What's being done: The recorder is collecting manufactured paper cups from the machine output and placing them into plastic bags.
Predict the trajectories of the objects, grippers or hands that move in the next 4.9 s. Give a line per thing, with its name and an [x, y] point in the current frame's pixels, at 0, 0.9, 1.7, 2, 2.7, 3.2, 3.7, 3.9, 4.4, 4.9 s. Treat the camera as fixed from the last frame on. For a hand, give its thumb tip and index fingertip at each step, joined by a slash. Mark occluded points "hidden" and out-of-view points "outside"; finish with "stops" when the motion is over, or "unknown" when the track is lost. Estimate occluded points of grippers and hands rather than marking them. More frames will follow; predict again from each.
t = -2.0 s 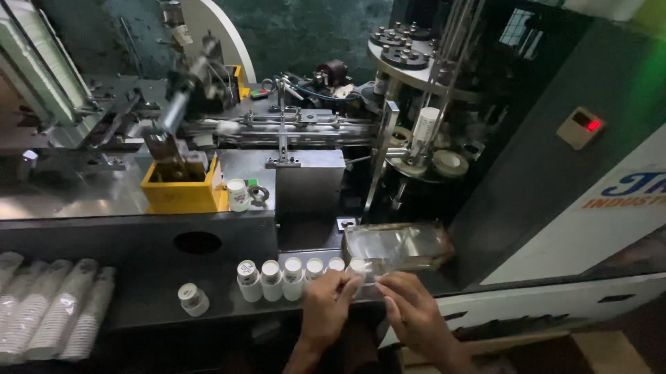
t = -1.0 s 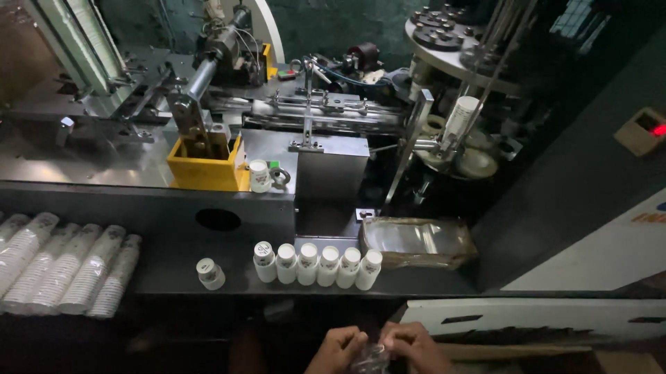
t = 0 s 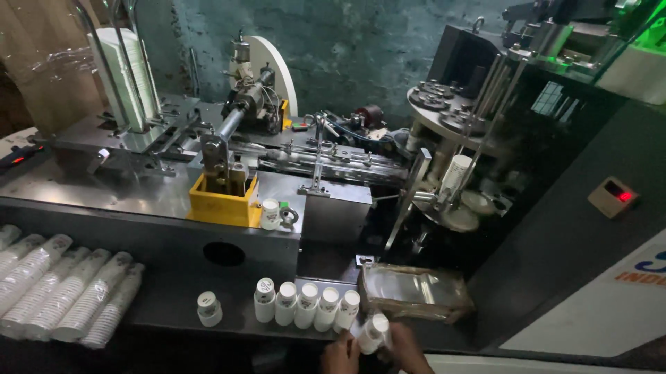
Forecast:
white paper cup stack: [373, 332] outside hidden hidden hidden hidden hidden hidden hidden hidden
white paper cup stack: [347, 311] [347, 311] [347, 311] [347, 311] [347, 311] [347, 311] [369, 344] [391, 372] outside hidden
clear plastic bag: [373, 330] outside hidden hidden hidden hidden hidden hidden hidden hidden
clear plastic bag: hidden hidden [399, 287] [380, 335] outside [357, 318] [375, 347] [391, 373] outside hidden
left hand: [356, 339]/[351, 335] outside [362, 370]/[358, 353] [365, 331]/[354, 328] [359, 356]/[350, 364] [344, 306]/[344, 306] [343, 339]/[346, 339] [347, 342]/[363, 349] outside outside
right hand: [378, 341]/[375, 338] outside/[383, 370] [419, 285]/[415, 282] [400, 339]/[397, 322] outside [368, 292]/[359, 294] [339, 344]/[335, 330] [348, 358]/[352, 343] outside [410, 290]/[408, 285]

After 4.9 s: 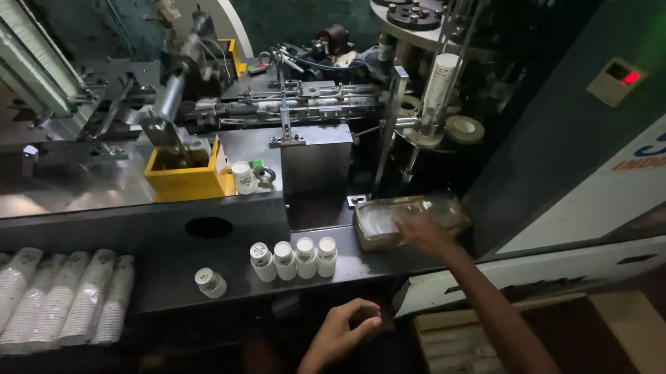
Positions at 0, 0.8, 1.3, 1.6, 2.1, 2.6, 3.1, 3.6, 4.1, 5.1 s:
white paper cup stack: [327, 257] [327, 257] [327, 257] [327, 257] [333, 271] [363, 323] [429, 343] hidden hidden hidden
clear plastic bag: [383, 221] [363, 305] [354, 333] [353, 300] [335, 263] [360, 319] [428, 343] hidden hidden hidden
clear plastic bag: hidden hidden hidden hidden hidden hidden hidden [380, 222] [347, 276] [340, 290]
left hand: [376, 321]/[375, 311] [357, 302]/[353, 312] [347, 308]/[341, 314] [325, 288]/[330, 293] [317, 281]/[314, 284] [335, 286]/[342, 287] [353, 320]/[345, 308] [354, 319]/[349, 306] [330, 276]/[329, 288] [310, 278]/[316, 281]
right hand: [398, 223]/[396, 218] [372, 307]/[370, 286] [358, 342]/[357, 337] [347, 284]/[342, 290] [339, 271]/[340, 272] [337, 284]/[332, 284] [412, 335]/[397, 324] [397, 217]/[396, 217] [369, 270]/[366, 254] [331, 269]/[326, 277]

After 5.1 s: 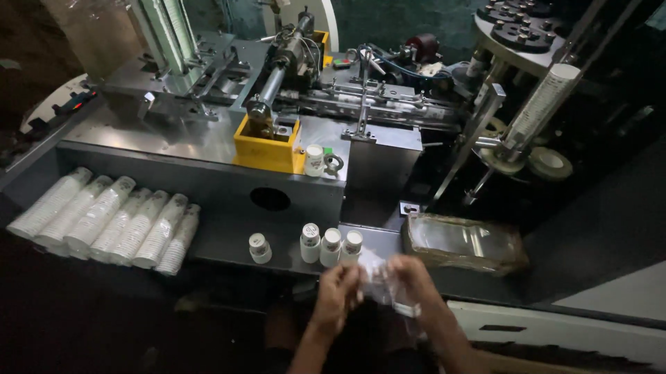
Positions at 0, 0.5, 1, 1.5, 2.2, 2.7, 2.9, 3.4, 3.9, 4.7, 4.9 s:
white paper cup stack: [351, 248] [370, 280] [402, 338] outside hidden hidden hidden hidden hidden hidden hidden
white paper cup stack: [330, 247] [330, 247] [330, 247] [330, 247] [330, 247] [330, 247] [330, 247] [330, 247] [344, 262] [401, 324] [473, 364]
clear plastic bag: [387, 291] [376, 277] [401, 334] outside hidden hidden hidden hidden hidden hidden hidden
clear plastic bag: hidden hidden hidden hidden [422, 262] [380, 307] [381, 320] [360, 303] [351, 253] [400, 321] [473, 364]
left hand: [359, 272]/[364, 276] [351, 284]/[349, 285] [387, 297]/[387, 304] [386, 316]/[383, 305] [383, 289]/[371, 261] [356, 284]/[354, 304] [362, 285]/[358, 305] [336, 274]/[340, 280] [328, 268]/[325, 270] [388, 312]/[385, 306] [375, 302]/[374, 296]
right hand: [384, 268]/[376, 275] [377, 280]/[377, 270] [390, 296]/[381, 304] [423, 355]/[423, 341] [422, 273]/[420, 261] [391, 300]/[389, 289] [391, 303]/[385, 293] [373, 265]/[359, 278] [351, 262]/[351, 263] [388, 325]/[389, 302] [429, 333]/[423, 321]

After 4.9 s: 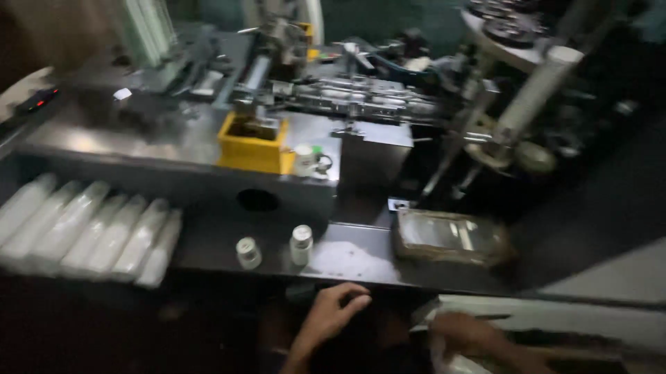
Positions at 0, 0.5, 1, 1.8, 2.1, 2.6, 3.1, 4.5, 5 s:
white paper cup stack: [536, 93] [558, 76] [452, 26] [335, 244] [330, 243] [325, 244] stops
white paper cup stack: hidden hidden hidden [312, 293] [314, 290] [328, 280] [332, 276] [364, 206] [342, 257]
left hand: [368, 308]/[367, 301] [333, 323]/[333, 317] [299, 283]/[294, 264] [327, 300]/[306, 276] [327, 298]/[313, 275] [342, 292]/[329, 263] [343, 291]/[321, 261] [324, 314]/[312, 293] [325, 331]/[316, 312]
right hand: [421, 336]/[415, 324] [530, 107]/[551, 73] [443, 119]/[449, 87] [331, 272]/[329, 251] [331, 261]/[330, 226] [329, 250]/[330, 224] [335, 284]/[333, 263] [350, 229]/[352, 207] [487, 156]/[504, 137]

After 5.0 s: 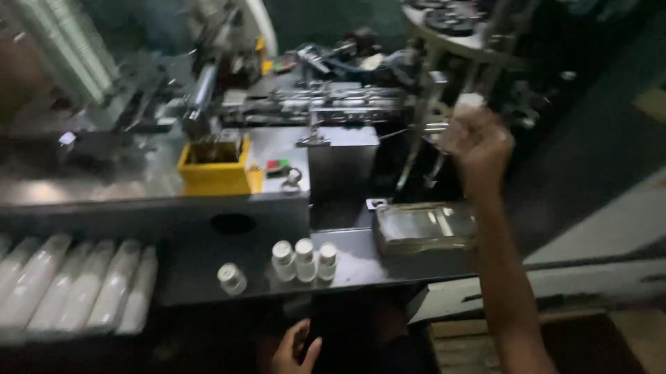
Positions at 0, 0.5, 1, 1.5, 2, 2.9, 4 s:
short paper cup stack: [465, 112] [400, 184] [345, 246] hidden hidden hidden hidden
single white paper cup: hidden hidden hidden hidden [325, 161] [313, 110] [313, 110]
clear plastic bag: hidden hidden hidden hidden hidden [402, 220] [349, 326]
left hand: [320, 337]/[309, 320] [333, 339]/[325, 319] [327, 324]/[317, 308] [342, 295]/[331, 278] [345, 306]/[335, 289] [369, 319]/[362, 296] [347, 282]/[342, 290]
right hand: [441, 140]/[452, 120] [453, 44]/[468, 3] [333, 262]/[335, 238] [327, 259]/[320, 232] [327, 165]/[330, 151] [421, 208]/[417, 209] [357, 331]/[353, 325]

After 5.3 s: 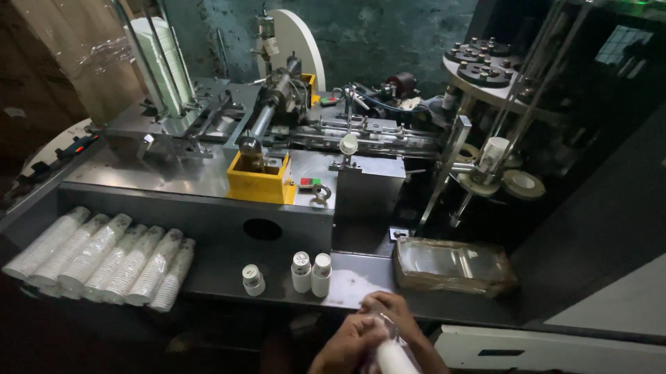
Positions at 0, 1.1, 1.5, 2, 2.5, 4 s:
white paper cup stack: [321, 274] [321, 274] [321, 274] [321, 274] [321, 274] [364, 349]
clear plastic bag: hidden [427, 257] [397, 292] [371, 340] [366, 335] [364, 345]
left hand: [366, 313]/[378, 314] [389, 350]/[389, 338] [388, 289]/[380, 278] [352, 312]/[353, 330] [352, 316]/[348, 337] [342, 314]/[352, 311]
right hand: [370, 299]/[363, 305] [444, 255]/[442, 253] [411, 297]/[407, 286] [396, 315]/[393, 305] [378, 327]/[371, 317] [352, 305]/[349, 304]

